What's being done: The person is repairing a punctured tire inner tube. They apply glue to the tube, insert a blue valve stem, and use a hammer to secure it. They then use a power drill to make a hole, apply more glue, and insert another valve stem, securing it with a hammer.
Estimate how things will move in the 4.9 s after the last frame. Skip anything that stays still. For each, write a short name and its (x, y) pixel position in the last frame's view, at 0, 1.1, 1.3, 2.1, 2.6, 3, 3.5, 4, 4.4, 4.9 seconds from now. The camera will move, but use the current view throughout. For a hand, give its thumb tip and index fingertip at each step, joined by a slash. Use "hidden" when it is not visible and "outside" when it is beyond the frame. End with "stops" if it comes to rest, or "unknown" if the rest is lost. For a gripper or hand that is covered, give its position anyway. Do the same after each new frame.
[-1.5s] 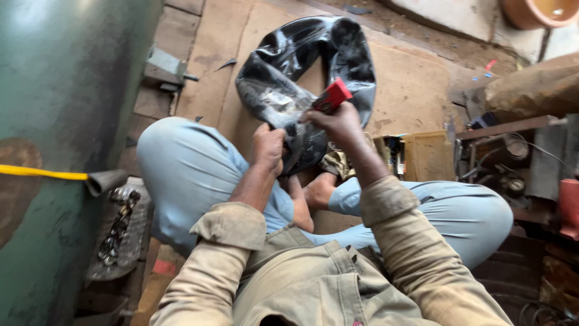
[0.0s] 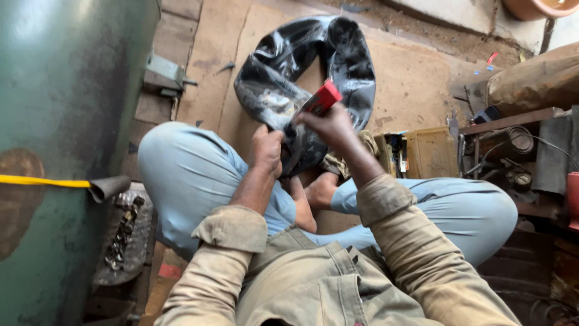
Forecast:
black rubber inner tube: (306, 91) (307, 92) (308, 90) (336, 94) (370, 74) (366, 70) (354, 72) (338, 89) (336, 100) (330, 93)
red glue tube: (319, 101) (330, 104) (322, 112) (433, 114) (423, 168) (414, 168) (403, 168) stops
small round blue and black patch: hidden hidden hidden hidden hidden hidden (404, 144) (424, 151) (416, 142) (341, 131)
left hand: (283, 135)/(284, 124) (282, 136)/(284, 126) (282, 135)/(283, 126) (293, 106)/(295, 111) (323, 57)/(325, 53) (298, 111)/(304, 108) (290, 121)/(296, 122) (286, 123)/(291, 125) (288, 129)/(292, 133) (292, 139)/(287, 120)
right hand: (300, 120)/(306, 119) (309, 115)/(309, 116) (305, 128)/(309, 128) (422, 125)/(423, 127) (426, 178)/(434, 178) (409, 147)/(409, 143) (408, 145)/(407, 149) (427, 148)/(422, 149) (418, 140)/(421, 140) (349, 127)/(344, 126)

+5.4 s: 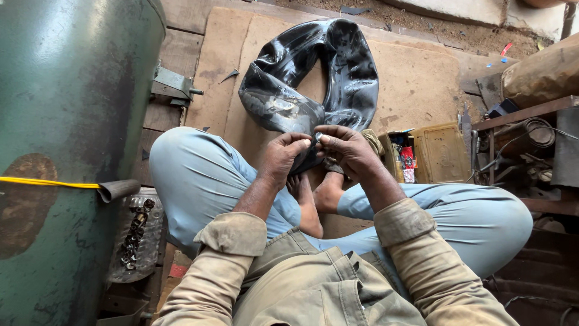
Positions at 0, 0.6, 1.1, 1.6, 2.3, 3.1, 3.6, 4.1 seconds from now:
right hand: (326, 136)/(318, 130) (321, 136)/(312, 133) (320, 137)/(312, 133) (317, 138)/(312, 135) (322, 135)/(319, 139) (336, 126)/(331, 129) (325, 135)/(319, 132) (322, 137)/(319, 132)

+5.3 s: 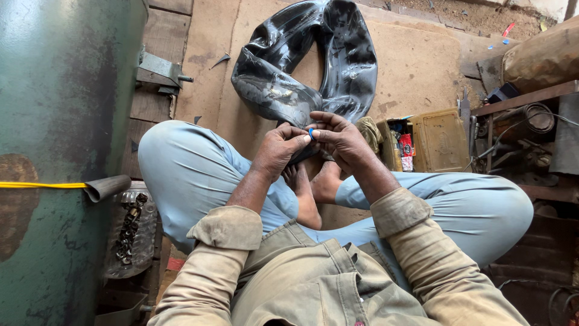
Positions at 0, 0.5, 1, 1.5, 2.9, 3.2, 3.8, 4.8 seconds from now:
black rubber inner tube: (305, 76) (305, 76) (305, 76) (305, 76) (315, 78) (321, 75) (334, 73) (335, 70)
small round blue and black patch: (311, 133) (310, 133) (309, 133) (309, 135) (324, 119) (328, 107) (336, 81) (335, 75)
left hand: (307, 137)/(310, 139) (307, 138)/(308, 141) (306, 139)/(307, 139) (303, 140)/(304, 138) (289, 132)/(275, 123) (294, 136)/(290, 127) (312, 144)/(311, 132) (315, 143)/(318, 134)
right hand: (317, 130)/(312, 115) (316, 132)/(313, 112) (314, 132)/(313, 111) (313, 133)/(316, 114) (331, 119)/(327, 114) (333, 109)/(331, 103) (336, 82)/(339, 84) (335, 76)/(335, 80)

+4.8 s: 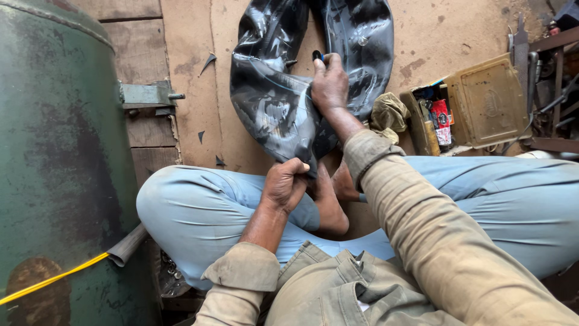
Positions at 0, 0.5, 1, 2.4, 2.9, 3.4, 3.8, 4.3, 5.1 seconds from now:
black rubber inner tube: (308, 72) (307, 73) (307, 72) (288, 103) (285, 106) (287, 106) (286, 105) (299, 89) (322, 58)
small round blue and black patch: (318, 56) (318, 54) (320, 52) (290, 154) (289, 155) (286, 152) hidden hidden hidden
left hand: (304, 165)/(306, 152) (304, 166)/(305, 158) (303, 166)/(304, 160) (287, 180)/(288, 156) (285, 181)/(289, 160) (283, 169)/(285, 163) (278, 166)/(276, 155) (260, 104)/(253, 98) (289, 116)/(290, 119)
right hand: (318, 59)/(321, 62) (317, 57)/(320, 59) (319, 59)/(324, 60) (293, 164)/(292, 158) (291, 165)/(291, 159) (290, 165)/(290, 158) (332, 126)/(333, 115) (337, 138)/(346, 116) (456, 21)/(458, 13)

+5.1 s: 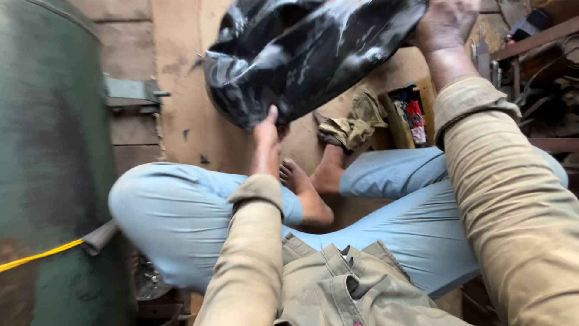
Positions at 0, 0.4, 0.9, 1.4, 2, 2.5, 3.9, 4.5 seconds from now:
black rubber inner tube: (303, 45) (303, 61) (292, 58) stops
yellow-handled metal roller tool: hidden hidden hidden (407, 64) (312, 122) (312, 125) (313, 118) (317, 121)
left hand: (272, 104)/(273, 108) (298, 116)/(303, 126) (319, 133)/(310, 125) (316, 140)/(305, 110) (314, 133)/(312, 124) (314, 137)/(309, 126) (314, 128)/(309, 115) (317, 129)/(310, 117)
right hand: (424, 9)/(425, 2) (402, 87)/(409, 86) (398, 119)/(413, 114) (400, 74)/(408, 81) (310, 121)/(320, 126) (310, 126)/(321, 125) (309, 119)/(319, 121) (312, 120)/(326, 122)

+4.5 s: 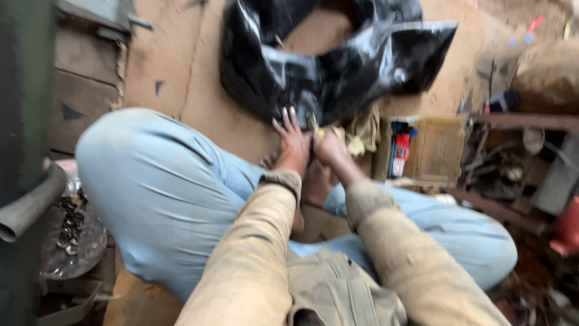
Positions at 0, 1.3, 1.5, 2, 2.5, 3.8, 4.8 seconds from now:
yellow-handled metal roller tool: (318, 130) (320, 124) (325, 126) (321, 121) (321, 129) (450, 206) hidden
left hand: (310, 135)/(307, 119) (304, 143)/(312, 127) (306, 142)/(314, 127) (309, 140)/(314, 126) (306, 140)/(308, 127) (301, 156)/(323, 126) (303, 163)/(318, 127)
right hand: (315, 128)/(326, 134) (318, 130)/(328, 129) (324, 131)/(334, 130) (320, 130)/(331, 130) (318, 135)/(328, 136) (451, 204)/(450, 209) (424, 124)/(413, 140)

